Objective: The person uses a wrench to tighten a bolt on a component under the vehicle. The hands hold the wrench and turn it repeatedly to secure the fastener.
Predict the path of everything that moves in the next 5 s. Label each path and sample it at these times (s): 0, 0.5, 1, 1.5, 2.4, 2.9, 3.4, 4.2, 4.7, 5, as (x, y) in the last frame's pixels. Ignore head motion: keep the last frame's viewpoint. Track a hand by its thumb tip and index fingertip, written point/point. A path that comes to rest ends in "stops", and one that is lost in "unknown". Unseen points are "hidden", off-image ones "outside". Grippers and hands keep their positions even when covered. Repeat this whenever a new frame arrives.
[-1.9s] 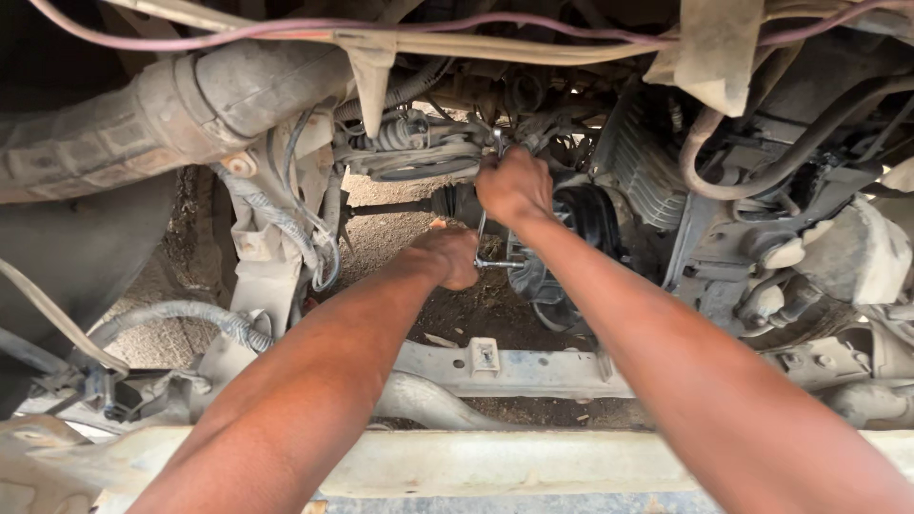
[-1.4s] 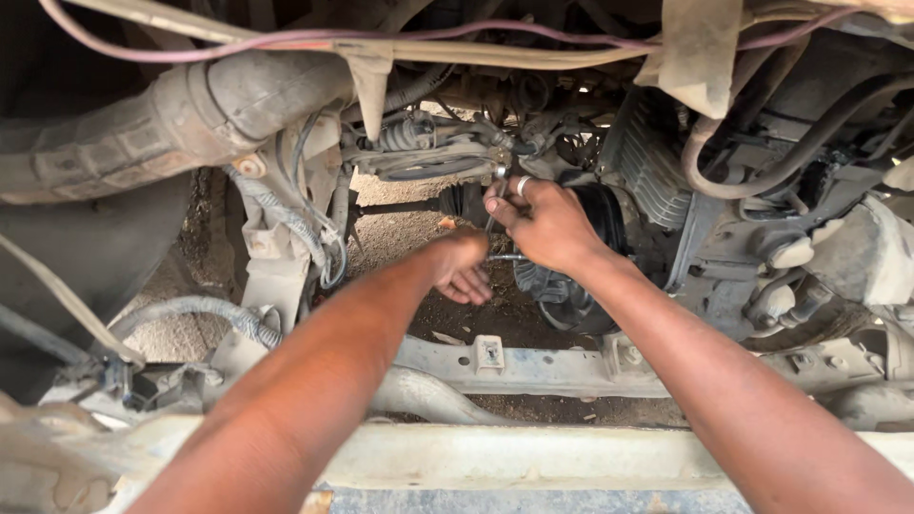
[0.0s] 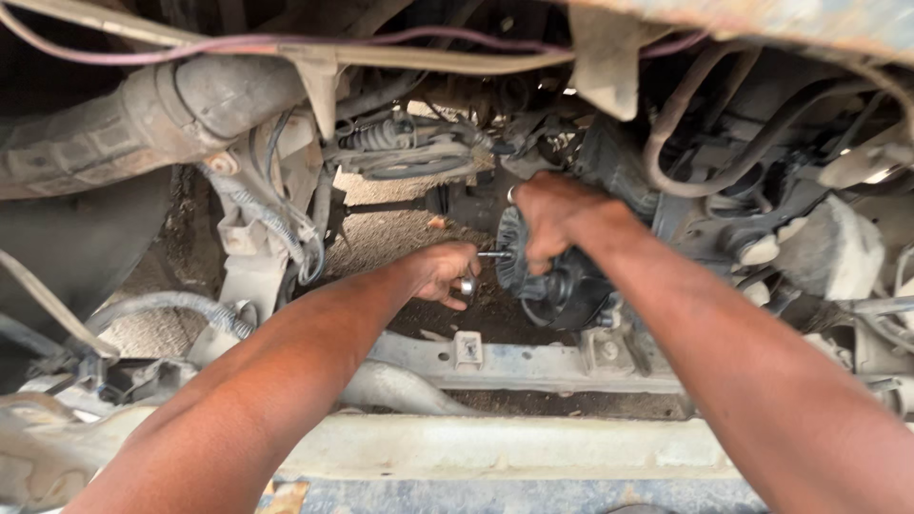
silver offset ring wrench: (467, 274) (456, 316) (474, 315) (449, 260) (440, 233) (449, 229) (457, 225) (518, 192) (512, 189) (500, 189)
long steel bolt: (493, 254) (483, 261) (494, 262) (466, 251) (489, 259) (491, 267) stops
left hand: (479, 269)/(482, 273) (474, 281)/(475, 282) (476, 246)/(476, 260) (444, 225)/(445, 240) (455, 251)/(460, 272) (463, 255)/(467, 279) (465, 246)/(461, 273) (473, 250)/(474, 263) (479, 260)/(472, 271) (479, 268)/(470, 271)
right hand: (541, 277)/(545, 245) (544, 257)/(501, 208) (550, 256)/(499, 215) (550, 247)/(499, 203) (522, 223)/(505, 189) (517, 231)/(504, 194) (511, 232)/(494, 198) (507, 155)/(513, 200) (506, 146)/(509, 191) (503, 150)/(495, 175)

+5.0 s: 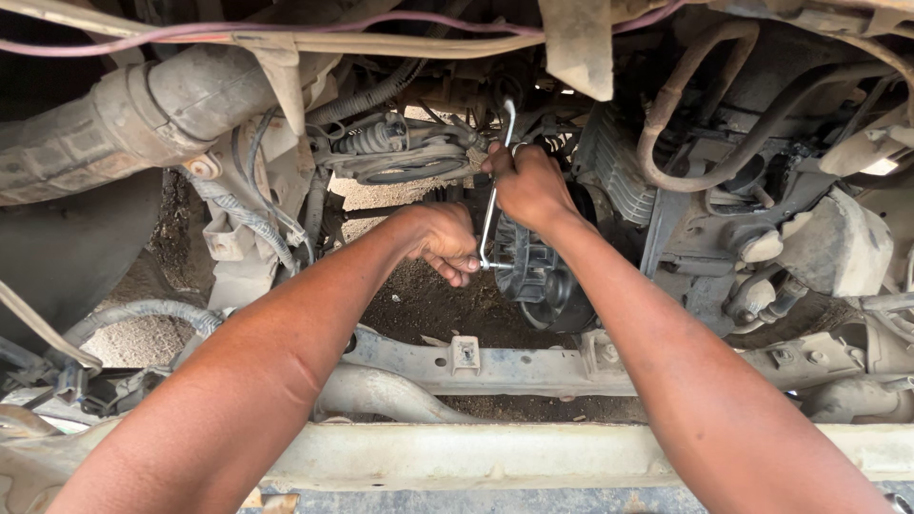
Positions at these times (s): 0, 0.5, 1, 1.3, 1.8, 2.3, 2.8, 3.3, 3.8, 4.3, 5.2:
silver offset ring wrench: (496, 186) (451, 216) (489, 183) (467, 256) (482, 240) (485, 192) (467, 287) (491, 200) (490, 188) (485, 210) (465, 234)
left hand: (477, 268)/(468, 271) (477, 273)/(472, 276) (475, 270)/(481, 240) (471, 280)/(463, 276) (467, 283)/(472, 262) (473, 285)/(465, 271) (461, 288)/(454, 259) (465, 282)/(446, 278) (466, 282)/(496, 220) (482, 288)/(451, 282) (487, 263)/(483, 270)
right hand: (497, 145)/(490, 172) (446, 216)/(462, 252) (489, 156)/(483, 175) (471, 278)/(473, 290) (489, 253)/(495, 270) (477, 155)/(483, 181) (470, 309)/(474, 309) (494, 185)/(500, 215) (486, 156)/(490, 169) (474, 202)/(477, 222) (550, 263)/(524, 244)

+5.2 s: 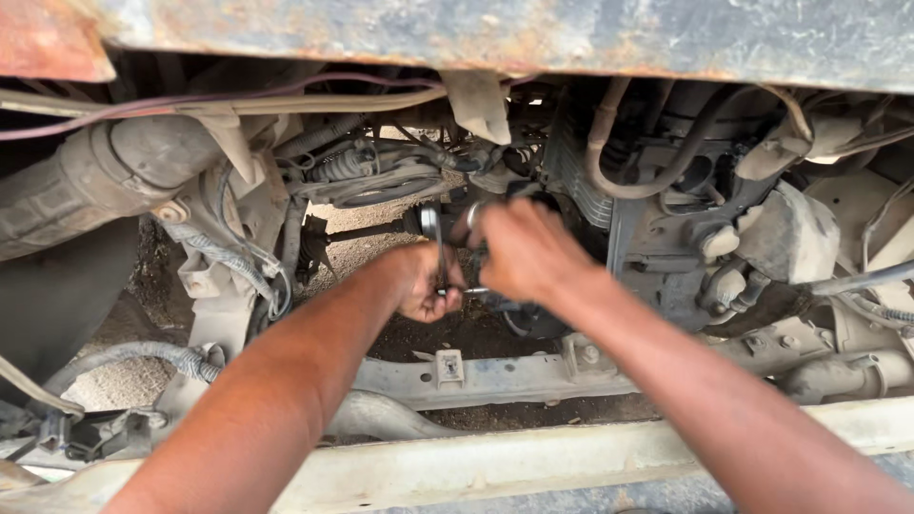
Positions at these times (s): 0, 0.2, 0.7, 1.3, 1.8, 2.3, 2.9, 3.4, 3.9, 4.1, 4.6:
silver offset ring wrench: (438, 251) (441, 249) (446, 280) (454, 327) (455, 348) (440, 347) (427, 260) (454, 203) (449, 218) stops
left hand: (461, 279)/(457, 285) (464, 287)/(458, 285) (468, 299)/(463, 298) (463, 303)/(459, 305) (462, 304)/(454, 307) (461, 305)/(453, 311) (445, 277)/(447, 295) (452, 269)/(451, 292) (445, 280)/(435, 323) (435, 274)/(446, 299) (450, 305)/(444, 271)
right hand: (515, 278)/(491, 261) (517, 305)/(509, 259) (518, 290)/(520, 251) (517, 285)/(522, 247) (519, 288)/(486, 226) (505, 276)/(465, 230) (431, 263)/(461, 278) (448, 197)/(451, 213) (432, 216)/(442, 234) (429, 226)/(440, 236) (432, 234)/(436, 215)

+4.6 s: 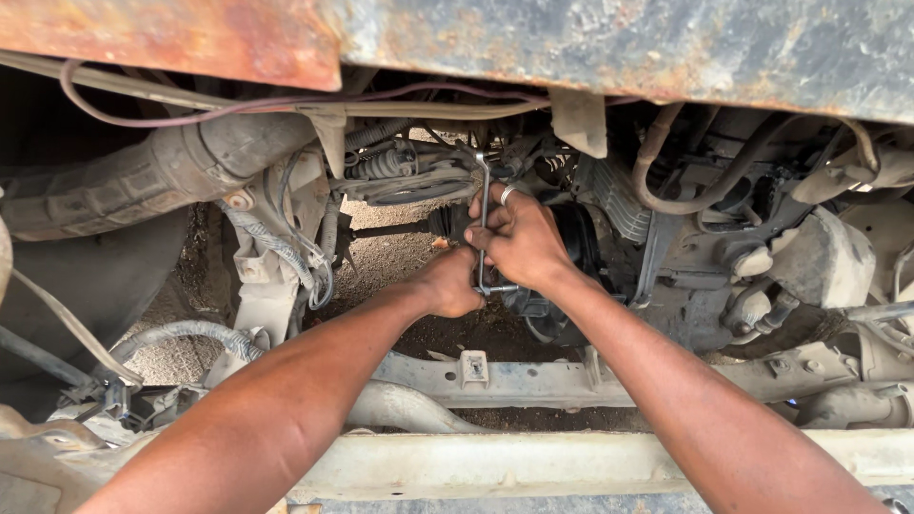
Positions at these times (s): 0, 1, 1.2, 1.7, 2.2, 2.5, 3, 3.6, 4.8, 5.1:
silver offset ring wrench: (484, 223) (478, 223) (479, 225) (479, 215) (492, 214) (492, 229) (493, 235) (506, 230) (483, 206) (482, 199)
long steel bolt: (498, 288) hidden hidden (476, 283) (476, 283) (476, 283) (476, 283) (501, 284) (500, 278) (492, 278)
left hand: (480, 305)/(473, 271) (502, 323)/(504, 311) (516, 316)/(519, 289) (534, 303)/(543, 275) (543, 291)/(550, 268) (541, 282)/(534, 254) (543, 277)/(547, 248) (474, 299)/(464, 289) (472, 291)/(469, 282) (481, 306)/(491, 257)
right hand: (469, 234)/(474, 216) (464, 234)/(472, 216) (468, 240)/(477, 220) (472, 228)/(473, 200) (485, 212)/(487, 202) (487, 243)/(493, 233) (502, 238)/(495, 234) (510, 226)/(503, 222) (475, 176)/(487, 192) (473, 208)/(487, 181)

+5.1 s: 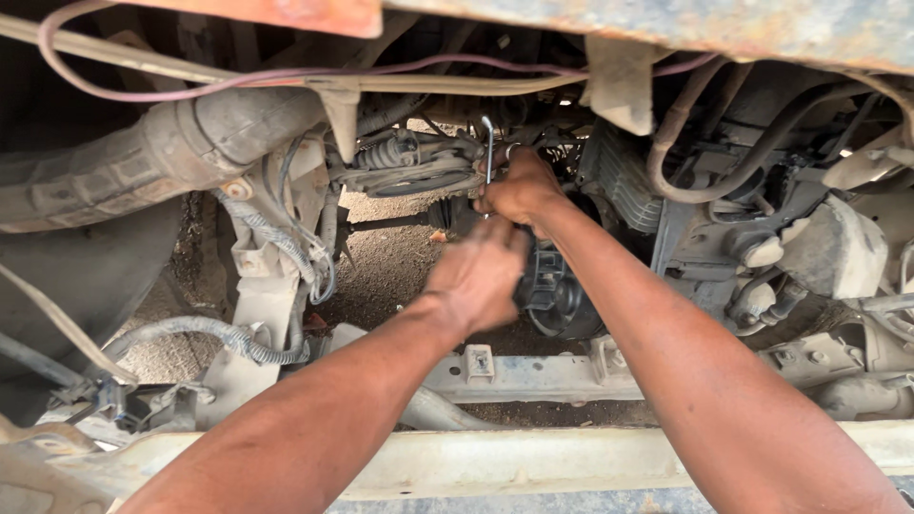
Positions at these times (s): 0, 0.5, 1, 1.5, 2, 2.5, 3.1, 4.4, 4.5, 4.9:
silver offset ring wrench: (488, 191) (490, 193) (493, 194) (526, 196) (538, 185) (508, 189) (509, 205) (512, 221) stops
long steel bolt: (499, 273) (485, 273) (485, 273) (490, 271) (495, 269) (499, 267) (509, 280) (511, 287) (509, 285) (516, 281)
left hand: (489, 302)/(498, 251) (538, 297)/(548, 254) (546, 289)/(555, 255) (542, 276)/(538, 245) (527, 266)/(524, 242) (476, 265)/(472, 242) (496, 272)/(499, 276) (505, 270)/(498, 289) (506, 267)/(499, 289) (510, 267)/(511, 280)
right hand: (480, 201)/(493, 172) (478, 200)/(476, 182) (479, 178)/(496, 180) (516, 203)/(527, 195) (511, 180)/(517, 173) (505, 178)/(513, 165) (506, 186)/(507, 167) (508, 199)/(506, 194) stops

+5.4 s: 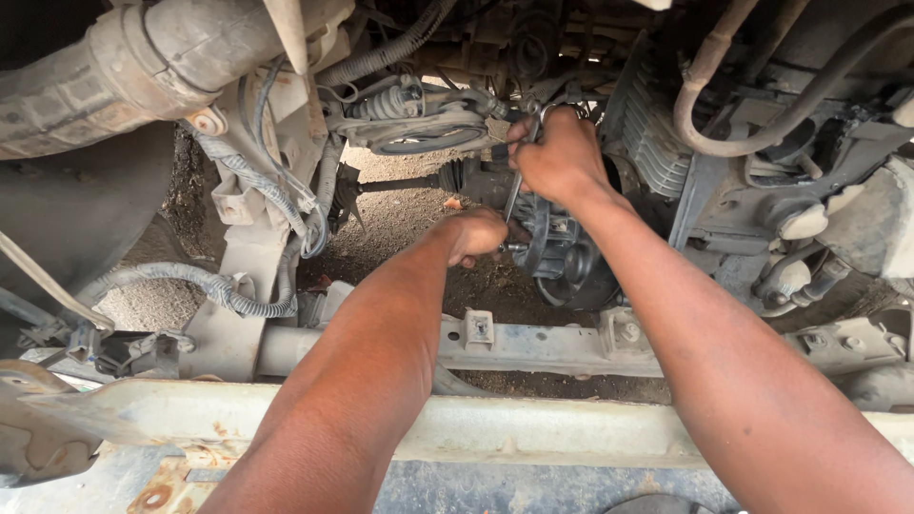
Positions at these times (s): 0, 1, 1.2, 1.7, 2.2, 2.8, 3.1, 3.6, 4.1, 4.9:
silver offset ring wrench: (517, 180) (517, 178) (511, 178) (488, 176) (475, 276) (497, 174) (477, 215) (498, 209) (486, 170) (492, 230)
long steel bolt: (513, 247) (498, 249) (504, 244) (505, 244) (486, 245) (505, 244) (491, 243) (495, 240) (499, 241) hidden
left hand: (498, 233)/(527, 240) (478, 253)/(464, 264) (465, 245)/(468, 230) (463, 250)/(466, 216) (458, 253)/(463, 231) (457, 242)/(462, 237) (472, 243)/(477, 230) (464, 240)/(470, 225) (467, 239)/(472, 222) (457, 240)/(466, 221)
right hand: (525, 148)/(515, 144) (519, 158)/(517, 136) (513, 146)/(510, 131) (490, 142)/(493, 154) (505, 293)/(474, 279) (502, 134)/(516, 128) (469, 209)/(455, 212) (518, 233)/(499, 219) (497, 130)/(498, 120) (509, 250)/(484, 245)

